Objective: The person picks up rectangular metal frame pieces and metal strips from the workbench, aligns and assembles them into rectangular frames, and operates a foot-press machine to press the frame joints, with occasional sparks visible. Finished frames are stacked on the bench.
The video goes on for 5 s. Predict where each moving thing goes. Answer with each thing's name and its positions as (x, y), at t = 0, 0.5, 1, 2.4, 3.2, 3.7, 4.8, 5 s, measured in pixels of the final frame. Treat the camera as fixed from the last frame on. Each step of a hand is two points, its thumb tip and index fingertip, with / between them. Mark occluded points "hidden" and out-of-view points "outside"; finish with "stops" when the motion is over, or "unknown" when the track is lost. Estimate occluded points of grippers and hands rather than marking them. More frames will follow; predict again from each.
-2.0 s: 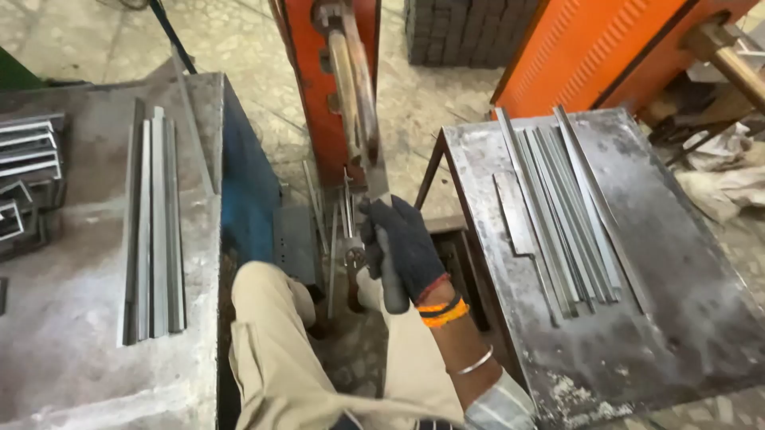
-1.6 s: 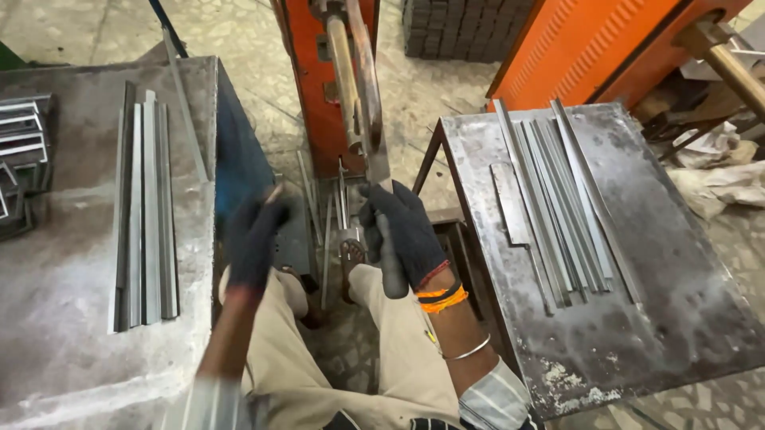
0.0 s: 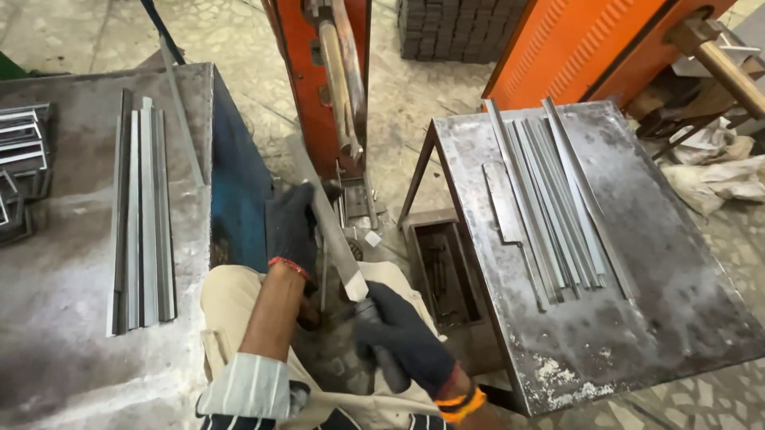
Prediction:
flat file with black handle: (343, 260) (472, 205) (468, 188) stops
flat metal gauge plate with thin rod: (503, 203) (503, 203) (503, 203) (510, 183) (314, 257) (187, 253) (162, 215) (162, 207)
long metal angle strip: (148, 213) (148, 213) (148, 213) (148, 213) (148, 213) (148, 213) (175, 194) (180, 174)
left hand: (310, 184)/(323, 183) (388, 235)/(395, 233) (339, 219)/(348, 215) (416, 240)/(424, 238) (317, 240)/(319, 229) (159, 276)/(142, 273) (182, 209)/(195, 212) (175, 206)/(197, 206)
right hand: (361, 318)/(354, 302) (467, 240)/(475, 216) (431, 362)/(437, 349) (493, 214)/(509, 209) (341, 270)/(333, 266) (230, 263)/(229, 268) (208, 243)/(213, 235) (208, 236)/(221, 222)

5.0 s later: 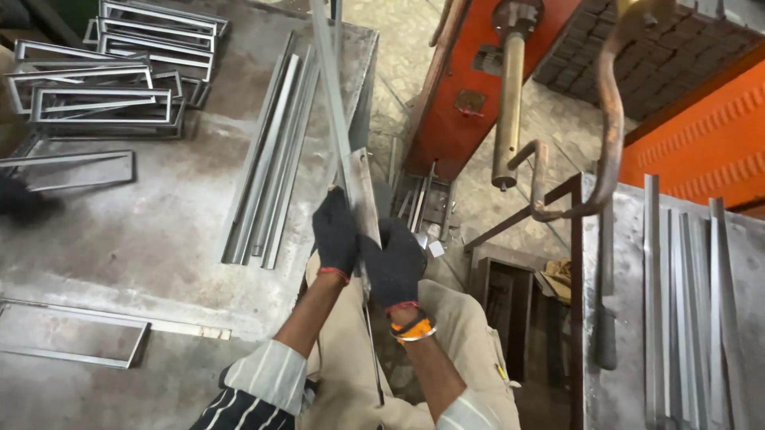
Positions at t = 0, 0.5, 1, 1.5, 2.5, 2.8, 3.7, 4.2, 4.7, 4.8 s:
flat metal gauge plate with thin rod: (365, 209) (433, 188) (339, 269) (251, 301) (333, 259) (355, 260) (504, 310) (683, 392) (677, 351) (660, 364)
long metal angle strip: (342, 155) (404, 177) (333, 261) (287, 291) (337, 266) (350, 263) (450, 287) (544, 325) (554, 309) (547, 326)
rectangular metal frame with side strip: (69, 333) (69, 333) (69, 333) (69, 333) (144, 269) (220, 218) (451, 301) (565, 311) (568, 289) (561, 303)
left hand: (338, 191)/(350, 194) (370, 276)/(370, 254) (313, 211)/(329, 210) (246, 243)/(272, 250) (148, 226)/(147, 220) (210, 145)/(206, 131) (401, 231)/(399, 216) (498, 271)/(491, 203) stops
right hand: (359, 234)/(373, 225) (404, 204)/(427, 187) (355, 290)/(353, 274) (327, 302)/(293, 348) (371, 282)/(341, 317) (381, 288)/(351, 320) (463, 350)/(437, 367) (566, 386)/(505, 378) (553, 378)/(510, 407) (549, 386)/(508, 413)

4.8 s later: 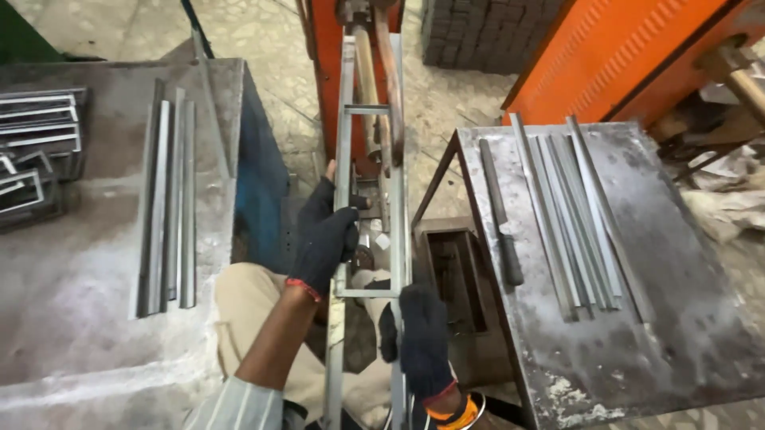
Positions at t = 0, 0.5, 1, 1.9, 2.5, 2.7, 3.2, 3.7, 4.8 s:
flat metal gauge plate with thin rod: (405, 209) hidden hidden hidden hidden hidden (327, 200) (232, 345) (273, 215)
long metal angle strip: (398, 233) (398, 162) (401, 128) (403, 158) (390, 239) (381, 254) (317, 208) (113, 344) hidden
rectangular metal frame with side strip: (367, 201) (362, 133) (366, 94) (369, 132) (361, 232) (354, 236) (268, 209) (27, 363) hidden
left hand: (351, 205)/(331, 154) (355, 174)/(356, 148) (361, 141)/(362, 121) (363, 167)/(356, 136) (336, 257)/(339, 226) (330, 277)/(331, 248) (278, 241)/(261, 203) (75, 372)/(57, 373) (175, 269)/(177, 270)
right hand: (412, 281)/(392, 318) (410, 203)/(390, 222) (407, 172)/(402, 159) (413, 196)/(400, 218) (378, 301)/(370, 289) (370, 325)/(363, 302) (325, 257)/(323, 251) (255, 355)/(281, 359) (272, 242)/(270, 229)

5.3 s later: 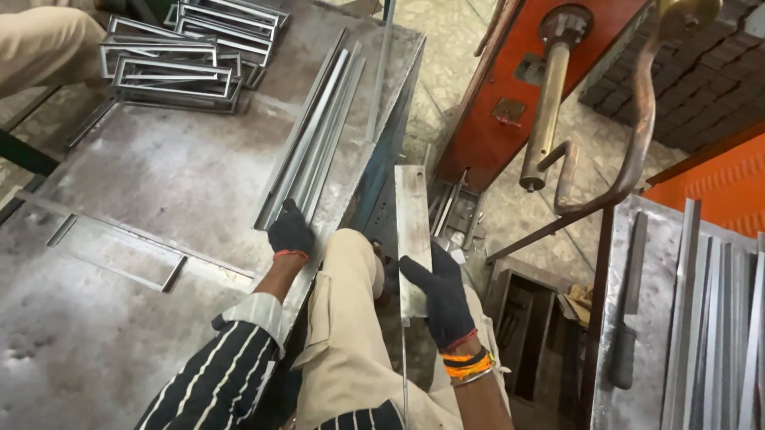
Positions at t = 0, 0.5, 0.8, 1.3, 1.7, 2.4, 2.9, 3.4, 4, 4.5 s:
flat metal gauge plate with thin rod: (414, 241) (415, 240) (414, 240) (416, 248) (421, 251) (420, 250) (418, 249) (439, 219) (468, 201) (407, 210)
long metal angle strip: hidden hidden hidden (342, 145) (352, 146) (343, 140) (338, 207) (424, 181) (451, 214) (392, 225)
left hand: (304, 223)/(289, 204) (308, 213)/(301, 208) (306, 205)/(307, 202) (335, 220)/(323, 215) (336, 215)/(334, 216) (325, 208)/(322, 205) (354, 197)/(353, 201) (410, 206)/(409, 225) (424, 212)/(428, 224) (382, 172)/(399, 188)
right hand: (405, 261)/(403, 244) (406, 261)/(404, 246) (407, 258)/(398, 247) (409, 267)/(405, 257) (414, 268)/(413, 252) (413, 266)/(414, 252) (410, 267)/(406, 262) (430, 249)/(444, 245) (458, 226)/(476, 216) (419, 268)/(402, 266)

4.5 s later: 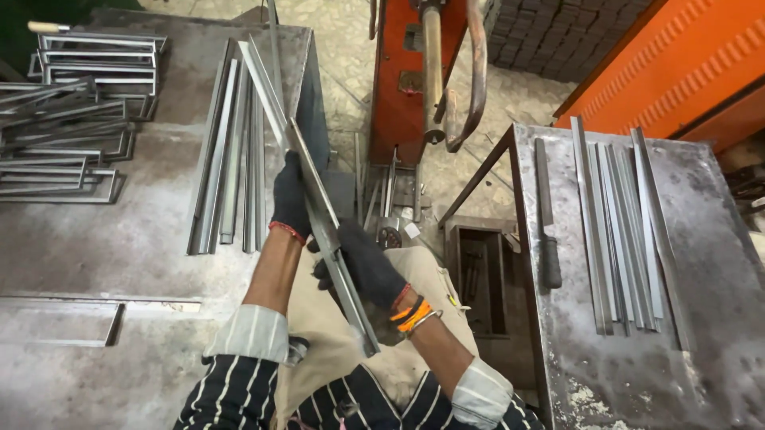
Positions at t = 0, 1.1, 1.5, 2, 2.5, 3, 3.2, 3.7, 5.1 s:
flat metal gauge plate with thin rod: (313, 177) (289, 227) (303, 209) (336, 185) (422, 187) (475, 192) (472, 189) hidden hidden
long metal angle strip: (311, 197) (298, 251) (307, 239) (342, 221) (410, 217) (459, 227) (459, 216) (452, 211) (479, 110)
rectangular metal frame with side strip: (54, 322) (124, 336) (120, 231) (305, 173) (385, 184) (447, 179) (445, 174) (442, 174) (464, 75)
left hand: (290, 154)/(312, 164) (146, 311)/(150, 302) (134, 221)/(122, 209) (290, 147)/(282, 132) (362, 183)/(351, 141) (424, 186)/(411, 135) (419, 179)/(413, 135) (413, 181)/(408, 147) (436, 92)/(434, 96)
right hand: (340, 225)/(326, 230) (324, 242)/(305, 281) (332, 238)/(314, 274) (362, 247)/(336, 268) (422, 265)/(395, 255) (471, 266)/(437, 290) (467, 260)/(436, 290) (451, 266)/(430, 286) (487, 136)/(466, 161)

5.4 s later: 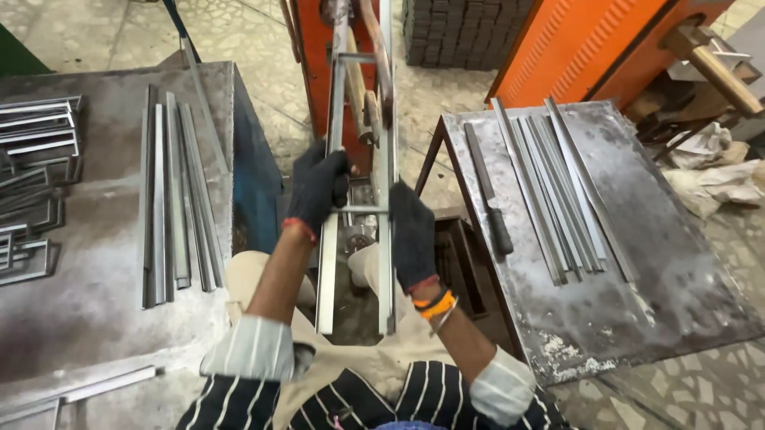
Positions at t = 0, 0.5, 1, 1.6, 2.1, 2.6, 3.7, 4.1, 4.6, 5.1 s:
flat metal gauge plate with thin rod: hidden hidden hidden hidden (272, 240) (218, 300) (285, 242) (279, 249) (272, 178) (249, 195)
long metal angle strip: (386, 155) (390, 224) (387, 235) (375, 221) (233, 201) outside hidden hidden hidden hidden
rectangular metal frame with side strip: (361, 134) (362, 190) (356, 204) (347, 192) (196, 199) outside hidden hidden hidden hidden
long metal angle strip: hidden hidden hidden hidden hidden (139, 205) (165, 213) (192, 258) (231, 169) (214, 217)
left hand: (342, 150)/(343, 147) (340, 208)/(344, 191) (336, 226)/(341, 207) (323, 216)/(330, 218) (201, 225)/(204, 223) outside (210, 295)/(202, 304) (231, 250)/(242, 249) (280, 235)/(290, 236) (239, 198)/(254, 194)
right hand: (399, 189)/(387, 190) (398, 277)/(395, 250) (390, 285)/(386, 261) (373, 272)/(368, 250) (291, 276)/(317, 278) (236, 310)/(232, 317) (294, 265)/(281, 253) (285, 268)/(278, 261) (278, 213)/(290, 196) (264, 225)/(269, 203)

